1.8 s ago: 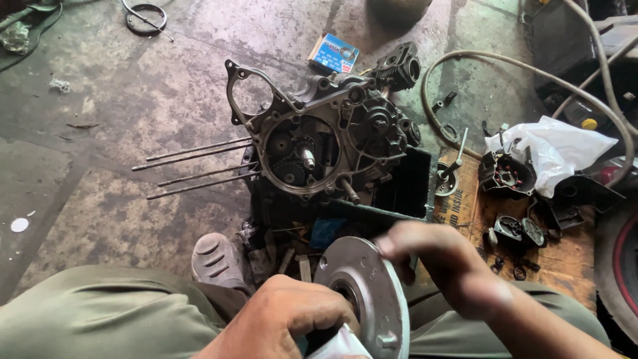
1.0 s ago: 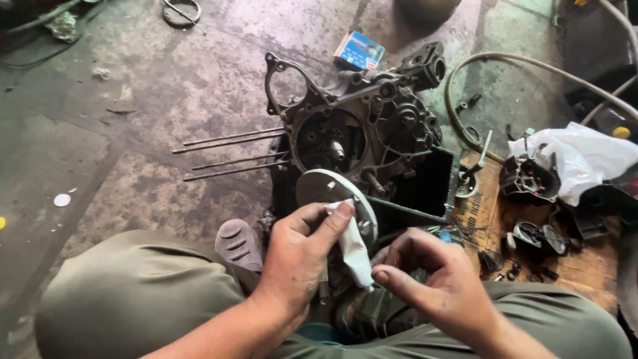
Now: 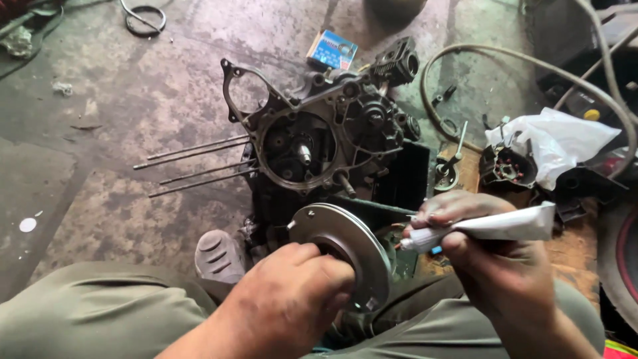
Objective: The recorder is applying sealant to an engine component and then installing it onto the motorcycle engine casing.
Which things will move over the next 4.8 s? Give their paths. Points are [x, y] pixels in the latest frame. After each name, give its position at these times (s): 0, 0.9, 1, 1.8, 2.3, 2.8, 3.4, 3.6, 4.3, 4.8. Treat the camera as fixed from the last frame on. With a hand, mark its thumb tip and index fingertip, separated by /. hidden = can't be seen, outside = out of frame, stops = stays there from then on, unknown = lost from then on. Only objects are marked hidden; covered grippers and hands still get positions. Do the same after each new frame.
round metal cover plate: [342, 255] [358, 286] [361, 293] [361, 298] [360, 296] [359, 297] [356, 291] stops
white sealant tube: [483, 227] [433, 213] [427, 204] [392, 209] [400, 208] [412, 216] [427, 214] [430, 215] [423, 202] [409, 201]
left hand: [341, 298]/[340, 276] [339, 329]/[337, 323] [340, 335]/[336, 328] [338, 341]/[335, 332] [337, 339]/[332, 330] [337, 342]/[332, 334] [332, 333]/[327, 328] stops
right hand: [446, 243]/[442, 220] [406, 235]/[413, 209] [401, 230]/[407, 198] [377, 232]/[378, 206] [383, 234]/[387, 208] [393, 240]/[399, 217] [403, 242]/[410, 218] [406, 243]/[413, 224] [415, 217]/[410, 195] [395, 220]/[393, 193]

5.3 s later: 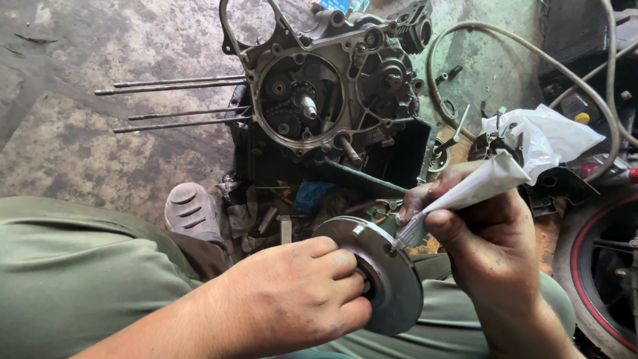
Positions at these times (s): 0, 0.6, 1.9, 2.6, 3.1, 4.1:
round metal cover plate: [371, 274] [369, 269] [373, 265] [372, 257] [370, 250] [365, 244]
white sealant tube: [462, 195] [483, 210] [530, 250] [509, 205] [502, 204] [538, 235]
left hand: [339, 318]/[334, 312] [339, 314]/[336, 309] [341, 314]/[347, 307] [335, 306]/[346, 300] [339, 299]/[350, 294] [336, 295]/[347, 286]
right hand: [434, 219]/[441, 191] [450, 231]/[461, 208] [478, 262]/[501, 234] [501, 220]/[493, 187] [502, 214]/[498, 202] [503, 234]/[525, 217]

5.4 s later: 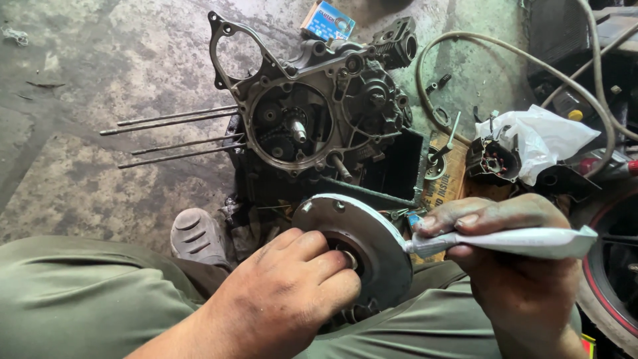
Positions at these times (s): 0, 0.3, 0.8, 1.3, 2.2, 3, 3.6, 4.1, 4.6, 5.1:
round metal cover plate: [354, 252] [354, 250] [354, 249] [352, 243] [314, 198] [269, 210] [240, 217] [231, 163] [235, 165] [228, 164]
white sealant tube: [503, 241] [506, 249] [512, 256] [515, 270] [501, 207] [461, 191] [474, 173] [416, 163] [416, 168] [418, 187]
left hand: [331, 299]/[340, 290] [331, 301]/[338, 292] [331, 305]/[346, 288] [336, 301]/[339, 290] [316, 213]/[300, 206] unknown
right hand: [451, 249]/[470, 231] [457, 255]/[473, 237] [462, 259]/[478, 242] [466, 271]/[479, 251] [498, 216]/[487, 196] [462, 196]/[448, 180] [464, 183]/[438, 158] [398, 158]/[398, 141] [385, 166]/[397, 145] [373, 178]/[399, 166]

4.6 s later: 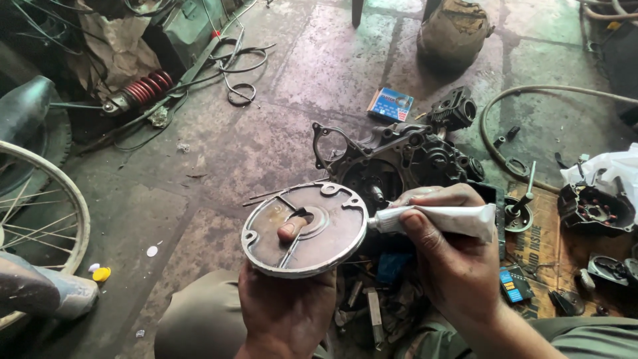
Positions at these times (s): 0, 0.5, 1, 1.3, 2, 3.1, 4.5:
round metal cover plate: [304, 227] [299, 228] [299, 224] [304, 224] [303, 223] [300, 225] [295, 213]
white sealant tube: [436, 219] [435, 235] [426, 269] [421, 287] [451, 254] [360, 311] [418, 227]
left hand: [263, 230]/[289, 208] [258, 231]/[279, 214] [260, 233]/[275, 215] [261, 236]/[277, 217] [258, 237]/[277, 213] [258, 240]/[277, 220] [261, 232]/[269, 214]
right hand: [411, 219]/[418, 203] [401, 230]/[417, 220] [387, 252]/[410, 242] [378, 268]/[405, 261] [422, 242]/[438, 235] [348, 307]/[365, 295] [393, 223]/[407, 212]

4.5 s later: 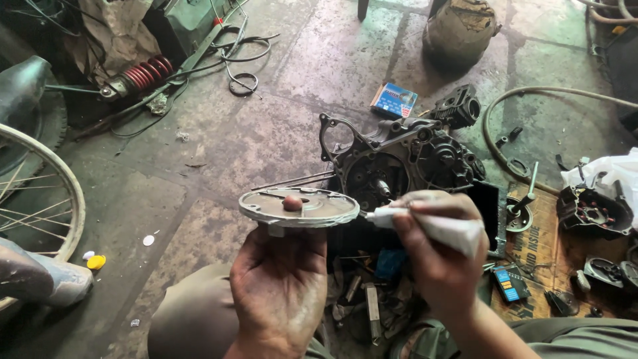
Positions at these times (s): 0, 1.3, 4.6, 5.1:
round metal cover plate: [299, 206] [214, 149] [302, 188] [312, 188]
white sealant tube: [427, 225] [236, 208] [334, 235] [342, 234]
left hand: [263, 225]/[273, 206] [237, 286]/[221, 281] [342, 266]/[331, 243] [357, 248]/[340, 221]
right hand: [400, 220]/[416, 210] [428, 301]/[426, 291] [356, 230]/[357, 218] [369, 230]/[365, 220]

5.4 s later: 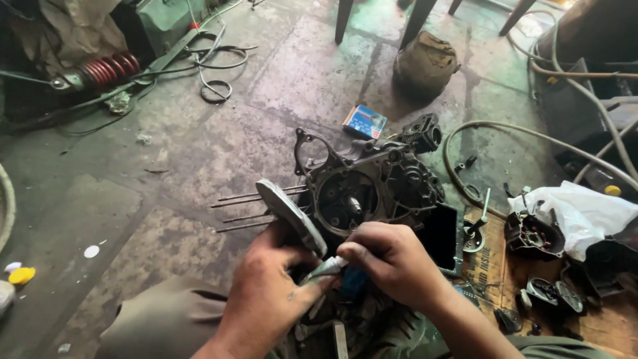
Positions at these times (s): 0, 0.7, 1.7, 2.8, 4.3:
round metal cover plate: [291, 216] [294, 229] [291, 240] [319, 272] [270, 223]
white sealant tube: [322, 271] [321, 285] [529, 259] hidden hidden
left hand: [332, 288]/[318, 260] [333, 298]/[319, 268] [302, 280]/[289, 271] [317, 290]/[301, 289] [226, 212]/[264, 193]
right hand: [348, 251]/[350, 253] [342, 274]/[343, 265] [562, 260]/[569, 254] [366, 331]/[377, 222] [340, 317]/[350, 213]

